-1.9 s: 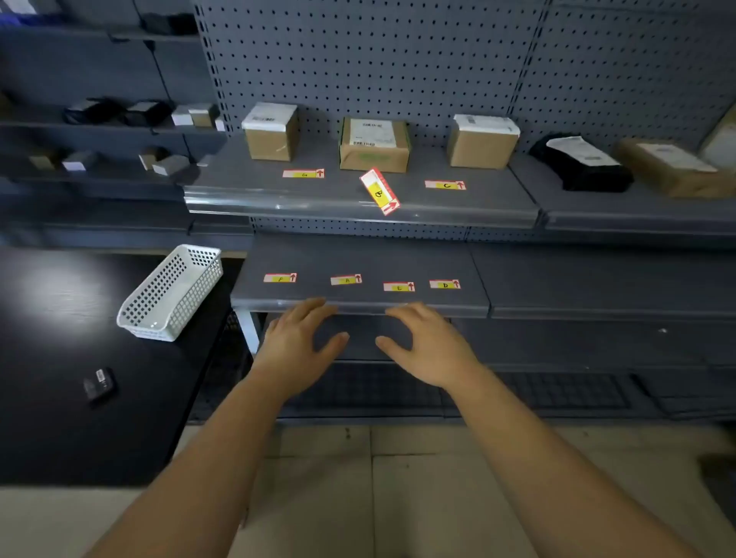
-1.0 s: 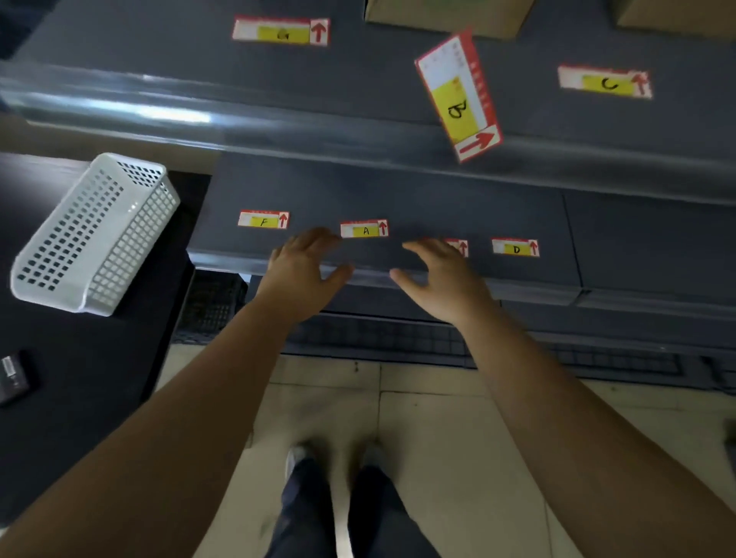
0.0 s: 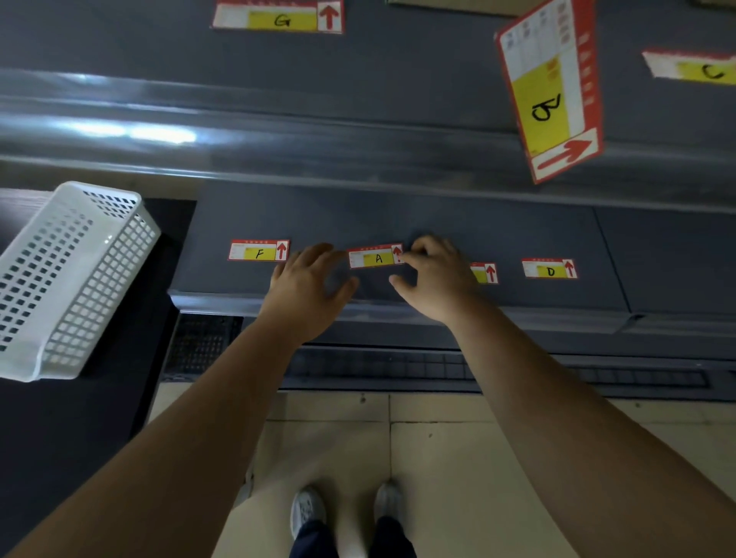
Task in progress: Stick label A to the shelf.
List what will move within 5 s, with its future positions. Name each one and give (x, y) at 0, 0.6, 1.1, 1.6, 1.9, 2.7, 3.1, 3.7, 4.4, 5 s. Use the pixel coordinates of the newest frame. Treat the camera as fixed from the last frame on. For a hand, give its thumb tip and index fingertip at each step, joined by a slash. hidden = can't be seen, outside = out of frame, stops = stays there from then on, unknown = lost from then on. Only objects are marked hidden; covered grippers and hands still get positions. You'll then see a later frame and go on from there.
red and yellow label A: (376, 257) (374, 264) (375, 270) (391, 274) (414, 316) hidden hidden (7, 87) (60, 10) (67, 15)
left hand: (352, 277)/(342, 248) (346, 283)/(334, 255) (353, 282)/(344, 253) (368, 299)/(358, 244) (382, 351)/(377, 297) unknown
right hand: (391, 273)/(400, 255) (391, 271)/(397, 246) (399, 266)/(401, 260) (428, 265)/(422, 260) (466, 309)/(459, 298) unknown

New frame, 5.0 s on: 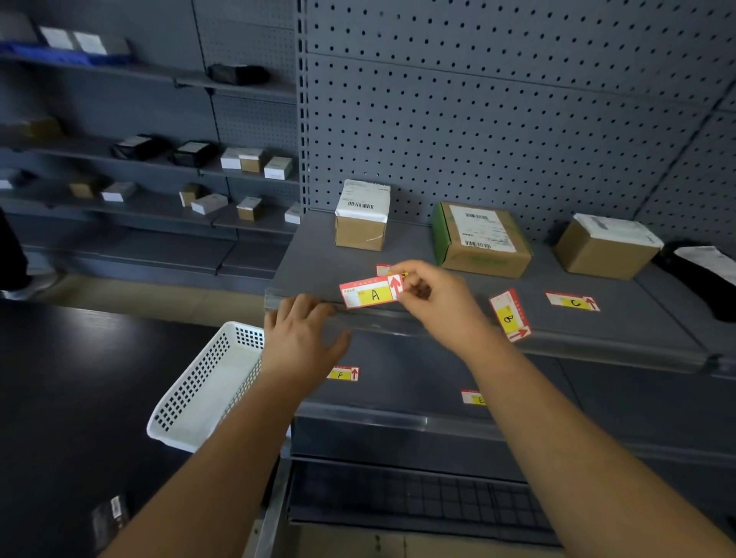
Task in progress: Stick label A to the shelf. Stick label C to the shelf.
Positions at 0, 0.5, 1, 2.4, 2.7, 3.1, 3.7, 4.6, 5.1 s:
red and yellow label A: (373, 291) (357, 296) (354, 301) stops
red and yellow label C: (573, 301) (573, 301) (573, 301) (573, 301) (573, 301) (573, 301) (573, 301) (572, 302) (587, 304)
left hand: (346, 332)/(332, 313) (341, 332)/(328, 310) (340, 331)/(327, 310) (477, 415)/(455, 379) (554, 503)/(523, 460) (643, 503)/(594, 452) (628, 317)/(614, 293) (584, 294)/(568, 278) (587, 301)/(574, 282)
right hand: (402, 294)/(389, 272) (383, 289)/(367, 272) (378, 290)/(361, 276) (537, 414)/(530, 378) (608, 498)/(590, 451) (673, 503)/(650, 452) (678, 330)/(667, 303) (597, 306)/(587, 290) (612, 304)/(608, 297)

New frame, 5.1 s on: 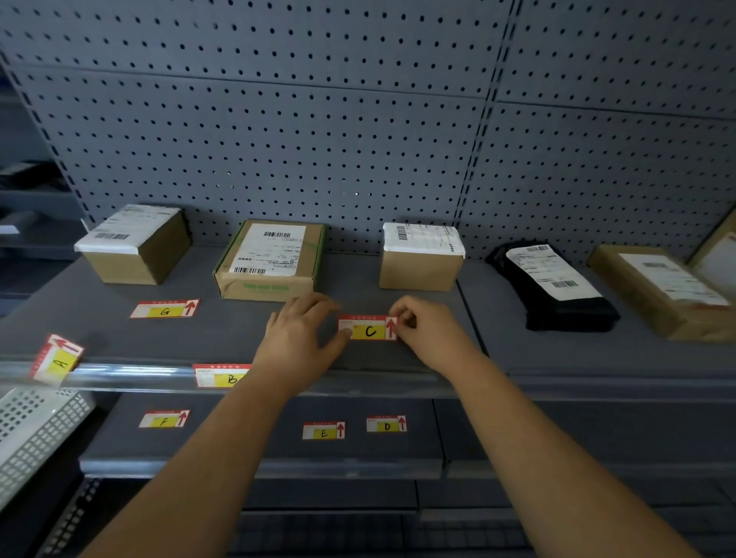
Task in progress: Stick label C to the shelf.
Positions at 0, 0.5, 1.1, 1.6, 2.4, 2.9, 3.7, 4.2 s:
red and yellow label C: (368, 329) (404, 346) (428, 489) (457, 475) (468, 364) (470, 366) (447, 371) (439, 370)
left hand: (345, 330)/(339, 308) (385, 361)/(380, 319) (397, 509)/(392, 449) (428, 494)/(422, 436) (426, 417)/(408, 384) (437, 410)/(412, 377) (434, 409)/(412, 379) (426, 420)/(411, 382)
right hand: (393, 326)/(389, 319) (436, 342)/(431, 334) (470, 530)/(461, 482) (495, 507)/(490, 465) (498, 374)/(489, 349) (503, 374)/(493, 347) (479, 366)/(457, 350) (473, 376)/(462, 334)

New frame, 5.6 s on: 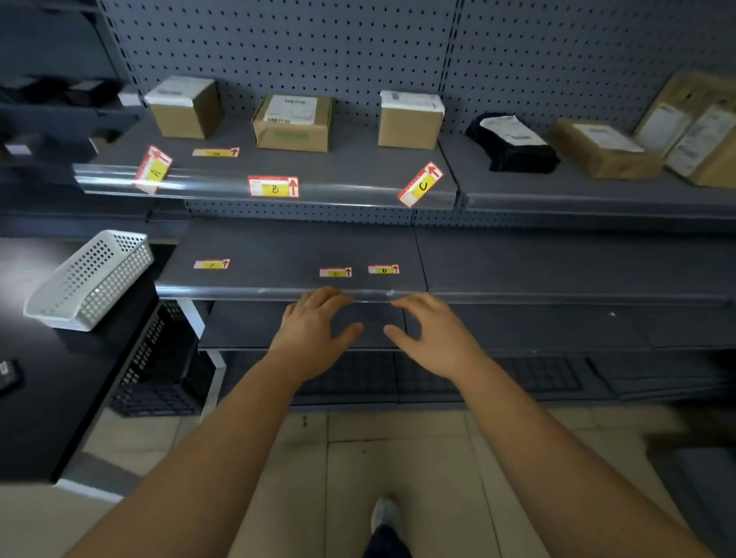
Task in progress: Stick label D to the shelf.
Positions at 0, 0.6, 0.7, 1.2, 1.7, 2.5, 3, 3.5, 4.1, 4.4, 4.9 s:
red and yellow label D: (383, 269) (383, 269) (383, 269) (383, 269) (384, 275) (387, 276) (393, 267) (410, 260) (482, 265) (539, 257) (583, 236)
left hand: (357, 323)/(352, 295) (380, 282)/(372, 273) (379, 282)/(370, 273) (373, 275)/(366, 266) (371, 275)/(365, 266) (375, 275)/(368, 267) (381, 271)/(375, 253) (396, 271)/(393, 245) (465, 276)/(462, 242) (527, 268)/(523, 233) (572, 249)/(564, 218)
right hand: (388, 325)/(393, 298) (405, 284)/(406, 274) (404, 285)/(405, 276) (395, 271)/(399, 264) (396, 273)/(396, 266) (399, 274)/(396, 269) (411, 256)/(398, 254) (429, 272)/(423, 240) (508, 280)/(501, 245) (567, 271)/(563, 233) (619, 234)/(614, 209)

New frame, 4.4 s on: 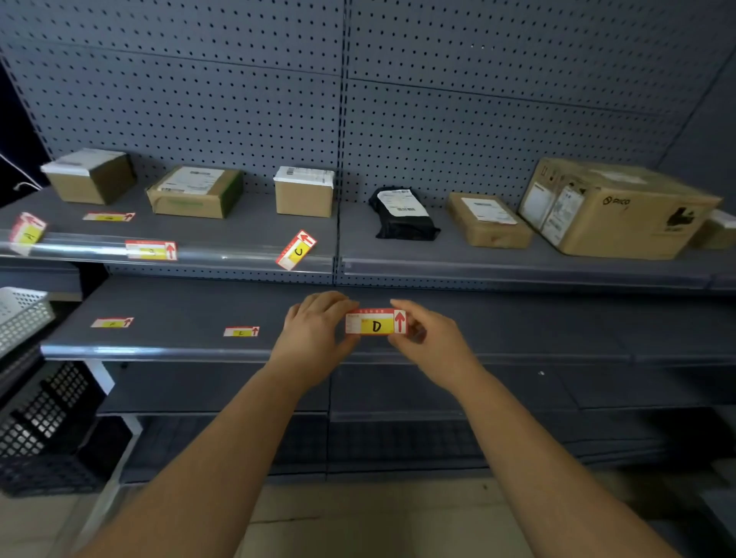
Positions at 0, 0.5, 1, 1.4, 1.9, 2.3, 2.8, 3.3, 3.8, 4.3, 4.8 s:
red and yellow label D: (376, 322) (436, 300) (432, 253) (428, 242) (423, 241) (425, 243) (431, 243) (433, 244) (432, 247) (423, 249) (415, 257)
left hand: (356, 333)/(355, 300) (414, 314)/(409, 285) (405, 278)/(396, 259) (405, 275)/(395, 257) (404, 270)/(395, 258) (404, 276)/(394, 261) (404, 271)/(393, 261) (407, 278)/(395, 265) (405, 277)/(393, 266) (410, 271)/(396, 260) (404, 277)/(395, 259)
right hand: (390, 336)/(387, 300) (456, 301)/(450, 277) (450, 252)/(446, 235) (446, 242)/(441, 225) (440, 237)/(433, 224) (443, 240)/(435, 229) (449, 242)/(443, 231) (452, 242)/(444, 231) (450, 244)/(443, 234) (441, 244)/(432, 230) (434, 254)/(431, 224)

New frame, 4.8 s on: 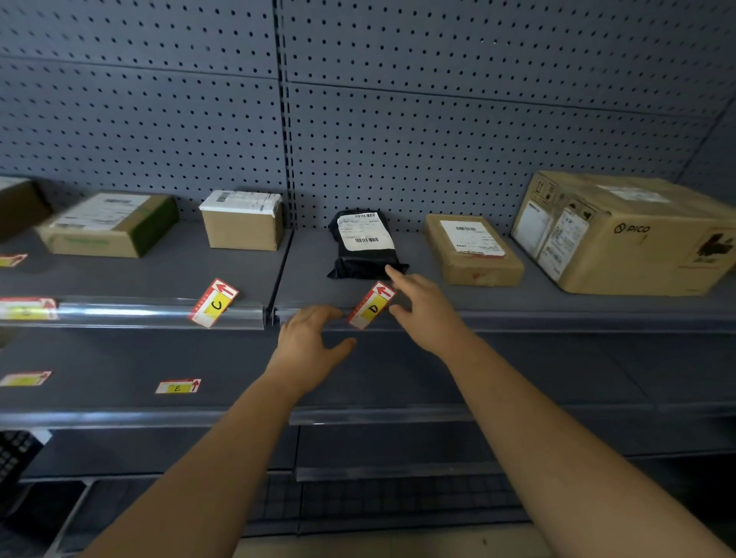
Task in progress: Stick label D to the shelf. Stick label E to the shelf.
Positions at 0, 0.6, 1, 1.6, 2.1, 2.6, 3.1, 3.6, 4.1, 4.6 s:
red and yellow label E: (178, 387) (178, 387) (178, 387) (178, 387) (178, 387) (178, 387) (178, 387) (178, 386) (174, 388) (145, 388)
left hand: (351, 339)/(341, 312) (335, 431)/(326, 382) outside/(228, 505) outside outside (40, 429)/(55, 400) (121, 396)/(128, 382) (138, 392)/(142, 376) (135, 398)/(140, 381) (124, 399)/(131, 372)
right hand: (393, 304)/(389, 265) (382, 418)/(386, 377) (301, 543)/(315, 473) outside/(24, 507) outside (82, 427)/(112, 402) (164, 390)/(182, 379) (181, 390)/(198, 372) (183, 394)/(190, 383) (166, 376)/(156, 375)

